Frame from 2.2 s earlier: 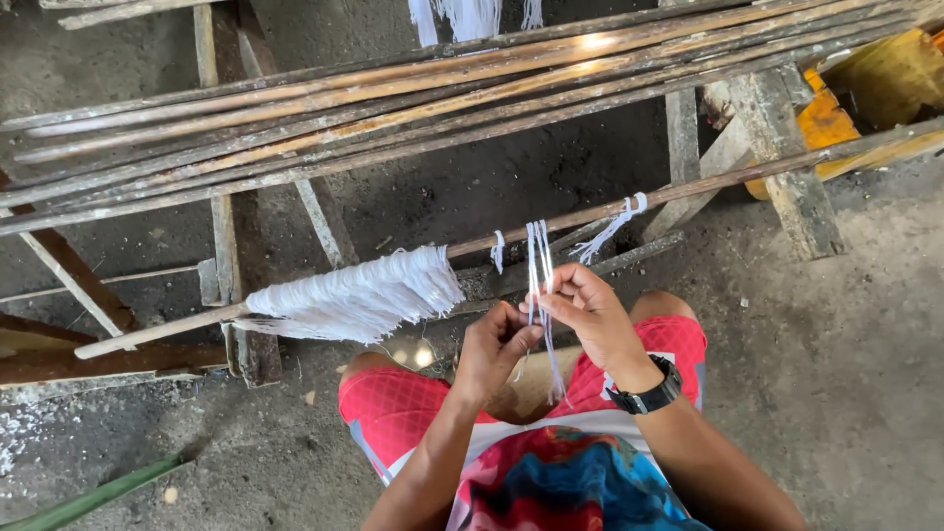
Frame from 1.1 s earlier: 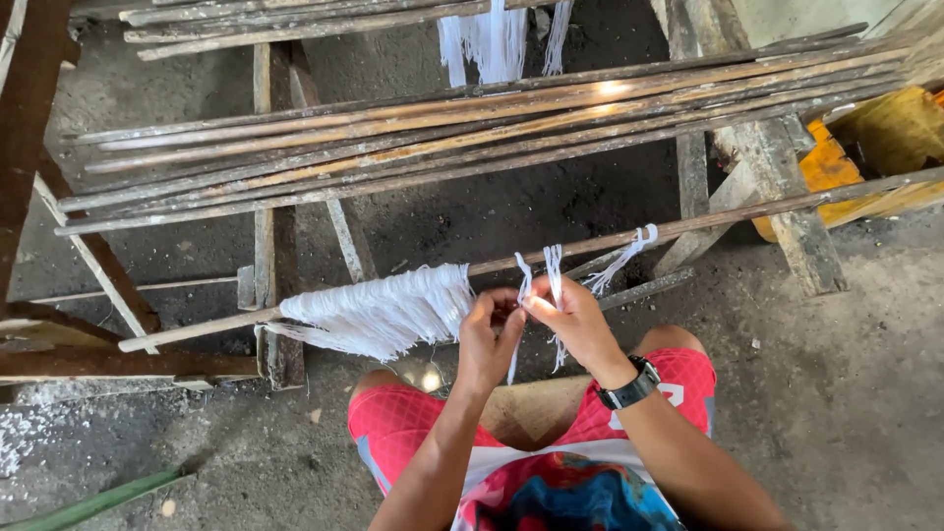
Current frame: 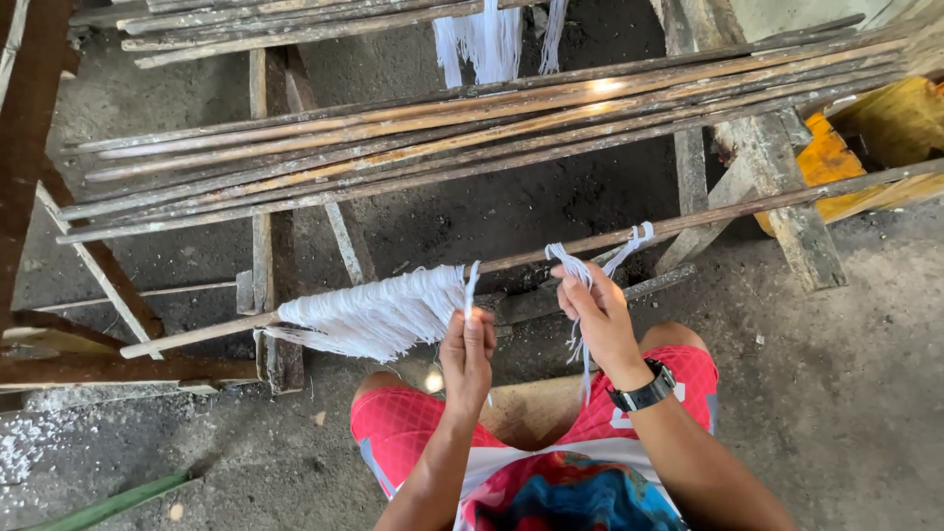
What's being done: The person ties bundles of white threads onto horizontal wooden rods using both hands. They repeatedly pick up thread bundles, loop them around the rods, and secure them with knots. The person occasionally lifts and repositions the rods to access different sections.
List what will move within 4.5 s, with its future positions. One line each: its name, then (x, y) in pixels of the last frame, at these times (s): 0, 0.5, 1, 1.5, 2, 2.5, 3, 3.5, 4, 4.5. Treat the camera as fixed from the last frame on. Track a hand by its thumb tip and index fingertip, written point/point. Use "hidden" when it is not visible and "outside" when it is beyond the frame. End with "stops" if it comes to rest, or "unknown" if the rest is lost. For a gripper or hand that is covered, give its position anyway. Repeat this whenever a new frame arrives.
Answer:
white thread strands: (574, 280) (660, 273) hidden hidden hidden hidden hidden hidden hidden hidden
thin white thread strands: (470, 292) (470, 275) (488, 292) (471, 282) (498, 285) (514, 307) (524, 322) (517, 312) (518, 300) (512, 307)
left hand: (475, 318)/(495, 322) (529, 339)/(526, 330) (520, 328)/(519, 320) (473, 325)/(479, 313) (459, 318)/(461, 296) (520, 334)/(514, 336) (527, 352)/(524, 354) (512, 344)/(514, 345) (516, 336)/(507, 354) (491, 373)/(484, 380)
right hand: (569, 278)/(559, 272) (673, 260)/(659, 261) (586, 287)/(583, 250) (504, 298)/(507, 269) (493, 280)/(490, 280) (515, 318)/(515, 313) (520, 342)/(522, 336) (523, 343)/(524, 334) (506, 324)/(512, 318) (512, 321)/(514, 323)

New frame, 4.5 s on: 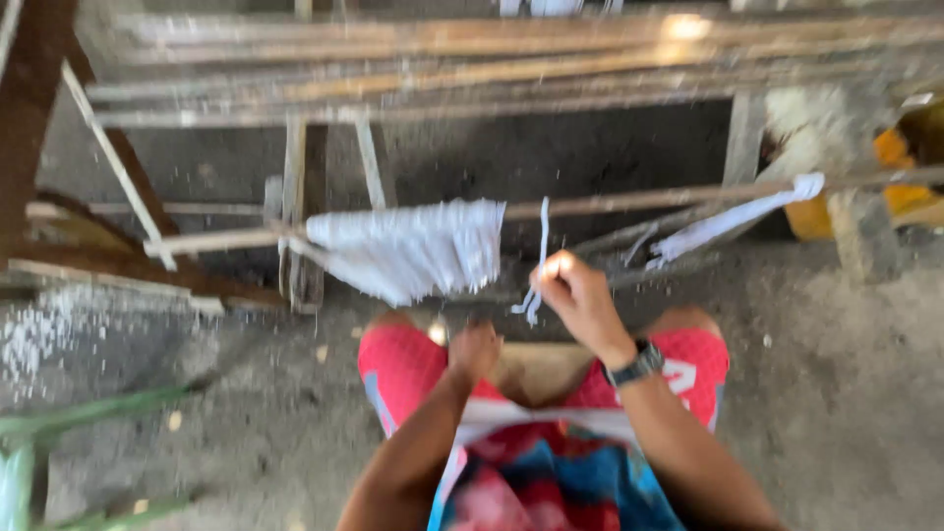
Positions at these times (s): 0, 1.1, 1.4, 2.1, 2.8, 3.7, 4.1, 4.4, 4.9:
thin white thread strands: (541, 263) (555, 268) (550, 266) (541, 267) (551, 259) (534, 235) (539, 248) (540, 245) (548, 241)
left hand: (504, 331)/(495, 337) (519, 311)/(504, 296) (550, 314)/(543, 310) (542, 313)/(529, 319) (530, 304)/(536, 305) (516, 259)/(517, 255) (532, 272)/(532, 275) (543, 276)/(541, 276) (543, 255)/(545, 235)
right hand: (541, 275)/(543, 278) (556, 296)/(557, 292) (548, 299)/(550, 292) (536, 282)/(538, 270) (557, 273)/(550, 273) (529, 247)/(528, 241) (541, 258)/(547, 251) (544, 263)/(554, 263) (547, 269)/(550, 264)

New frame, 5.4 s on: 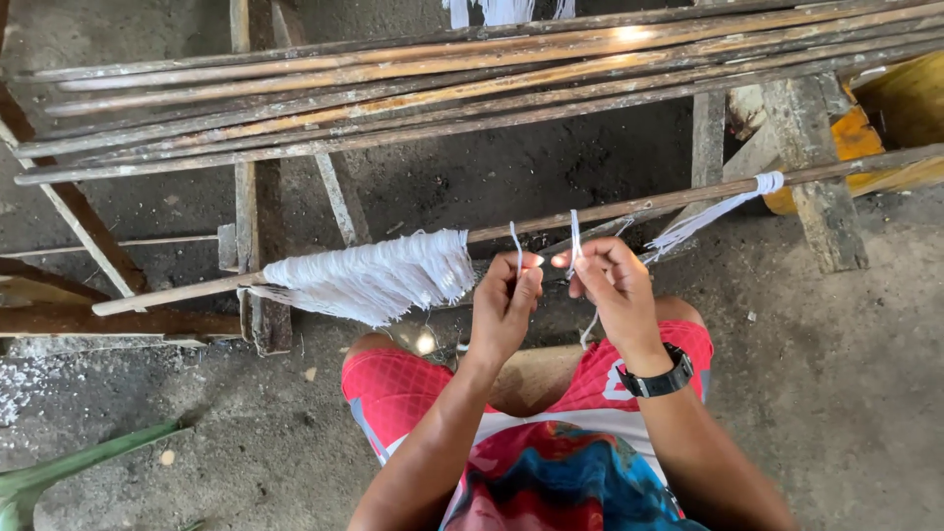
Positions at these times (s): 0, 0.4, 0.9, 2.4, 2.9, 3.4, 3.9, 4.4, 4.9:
thin white thread strands: (574, 251) (567, 252) (563, 238) (584, 234) stops
thin white thread strands: hidden hidden hidden (477, 269) (518, 262) (527, 267) (528, 272) (534, 277) (553, 270)
left hand: (527, 268)/(536, 268) (561, 284)/(554, 271) (552, 257)/(553, 246) (468, 297)/(471, 266) (505, 288)/(498, 258) (513, 328)/(502, 282) (487, 320)/(483, 282) (464, 308)/(468, 278) (510, 345)/(519, 335)
right hand: (581, 260)/(581, 254) (569, 264)/(574, 278) (555, 268)/(562, 262) (473, 265)/(478, 256) (524, 275)/(519, 270) (526, 276)/(521, 279) (533, 283)/(525, 274) (539, 288)/(532, 277) (546, 280)/(543, 278)

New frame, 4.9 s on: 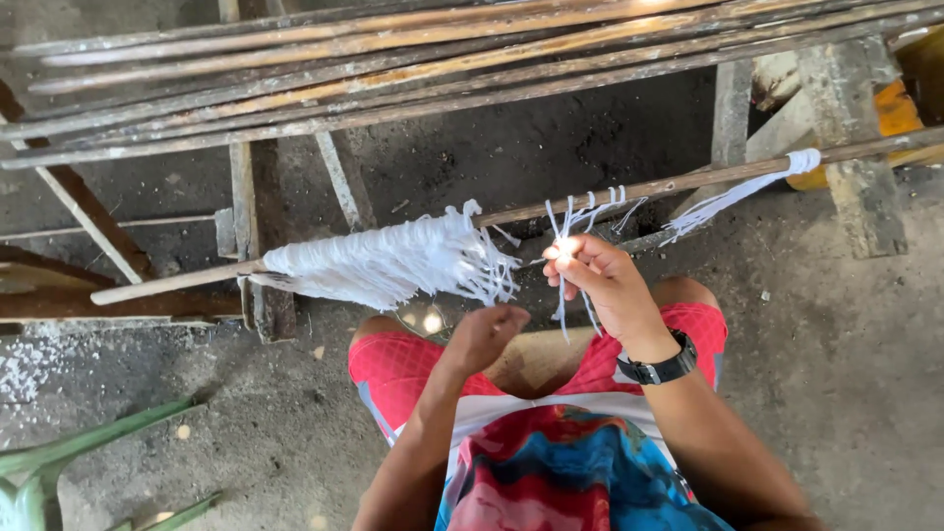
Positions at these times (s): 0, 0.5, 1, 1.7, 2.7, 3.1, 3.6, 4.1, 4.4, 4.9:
thin white thread strands: (600, 209) (600, 209) (600, 209) (600, 209) (600, 209) (600, 209) (608, 215) (613, 221) (720, 208) hidden
thin white thread strands: (563, 251) (562, 256) (558, 259) (554, 263) (566, 251) (554, 246) (559, 248) (586, 223) (708, 214) hidden
left hand: (517, 326)/(526, 316) (553, 323)/(532, 319) (547, 318)/(542, 320) (542, 337)/(541, 335) (537, 297)/(540, 288) (547, 247)/(550, 244) (559, 261)/(565, 271) (554, 280)/(563, 282) (534, 286)/(542, 282) (564, 294)/(569, 276)
right hand: (556, 262)/(553, 259) (540, 286)/(533, 280) (551, 294)/(547, 289) (546, 295)/(546, 297) (569, 284)/(555, 269) (607, 242)/(609, 221) (585, 247)/(571, 229) (602, 232)/(583, 248) (751, 184)/(732, 191) (842, 216)/(864, 190)

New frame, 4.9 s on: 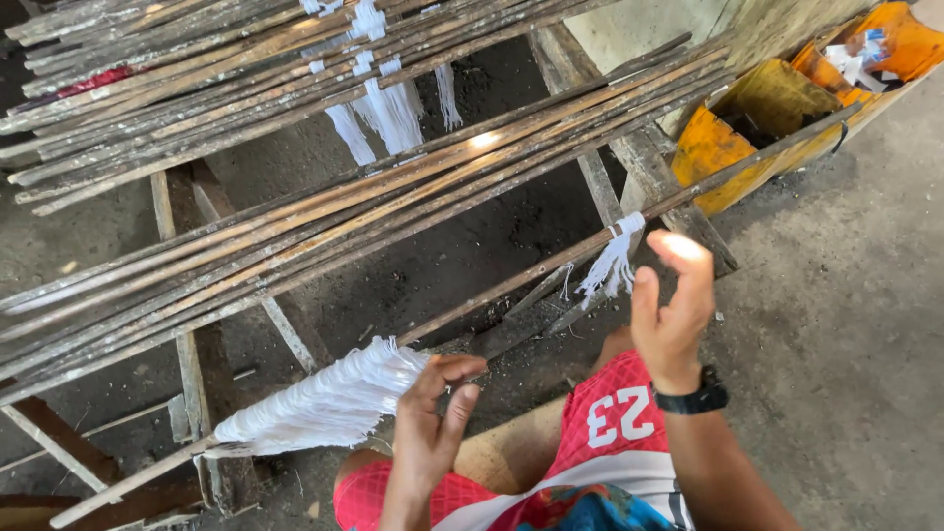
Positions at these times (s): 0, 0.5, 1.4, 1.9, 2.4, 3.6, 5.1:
single wooden rod: hidden hidden (521, 303) (505, 368) (508, 386) (542, 376) (645, 293)
small white thread bundle: (612, 257) (609, 257) (628, 249) (621, 234) (626, 234) (605, 306) (833, 115)
left hand: (470, 385)/(477, 366) (390, 251)/(375, 230) (407, 480)/(412, 485) (412, 484)/(413, 477) (412, 490)/(412, 483) (464, 418)/(452, 388) (521, 480)/(527, 449)
right hand: (648, 263)/(656, 239) (612, 231)/(643, 208) (646, 201)/(647, 206) (670, 184)/(667, 193) (666, 187)/(665, 196) (616, 219)/(588, 230) outside

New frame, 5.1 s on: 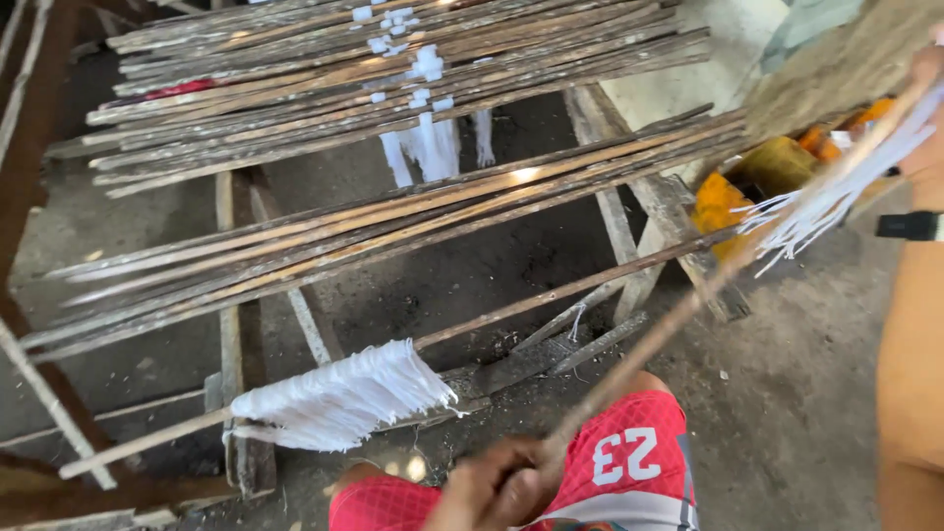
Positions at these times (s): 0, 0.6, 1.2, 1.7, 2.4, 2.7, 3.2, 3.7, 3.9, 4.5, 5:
bunch of wooden rods: (420, 214) (420, 214) (420, 214) (420, 214) (420, 214) (454, 198) (432, 206) (417, 220) stops
single wooden rod: (664, 327) (397, 77) (448, 143) (438, 125) (438, 125) (438, 125) (438, 125) (438, 125) hidden hidden hidden
small white thread bundle: (841, 184) outside (460, 166) (437, 155) stops
small white thread bundle: hidden hidden hidden hidden hidden hidden hidden hidden (412, 371) (527, 334) (506, 348)
left hand: (545, 479)/(549, 456) (378, 134)/(359, 112) (353, 170)/(352, 163) (378, 165)/(369, 150) (396, 273)/(378, 244) (282, 364)/(254, 342) (311, 275)/(276, 232) (359, 325)/(344, 320) (361, 329)/(356, 329) (361, 330)/(356, 330) (470, 396)/(463, 366)
right hand: (921, 32)/(888, 35) (542, 25)/(539, 29) (553, 111)/(564, 99) (532, 124)/(537, 92) (507, 191)/(495, 135) (504, 212)/(491, 162) (524, 194)/(522, 165) (457, 358)/(459, 359) (415, 370)/(419, 338) (531, 325)/(533, 315) (483, 350)/(484, 347)

